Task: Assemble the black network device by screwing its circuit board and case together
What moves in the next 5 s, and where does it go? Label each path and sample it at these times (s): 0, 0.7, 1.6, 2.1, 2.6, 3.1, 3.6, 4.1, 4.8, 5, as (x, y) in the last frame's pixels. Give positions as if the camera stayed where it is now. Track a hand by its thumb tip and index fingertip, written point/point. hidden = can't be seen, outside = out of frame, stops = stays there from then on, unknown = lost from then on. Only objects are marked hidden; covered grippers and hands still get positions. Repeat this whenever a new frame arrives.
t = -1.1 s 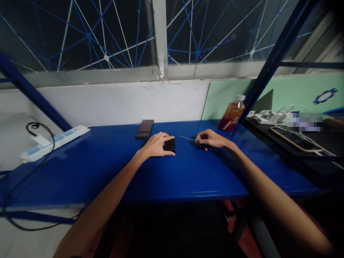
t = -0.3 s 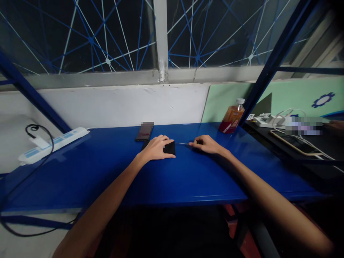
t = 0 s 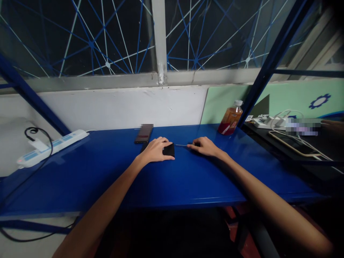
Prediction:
right hand: (187, 146)/(197, 151) (188, 145)/(193, 148) (189, 144)/(193, 146) (189, 148)/(193, 146) (190, 147)/(194, 144) (191, 144)/(192, 147) (190, 145)/(193, 149) stops

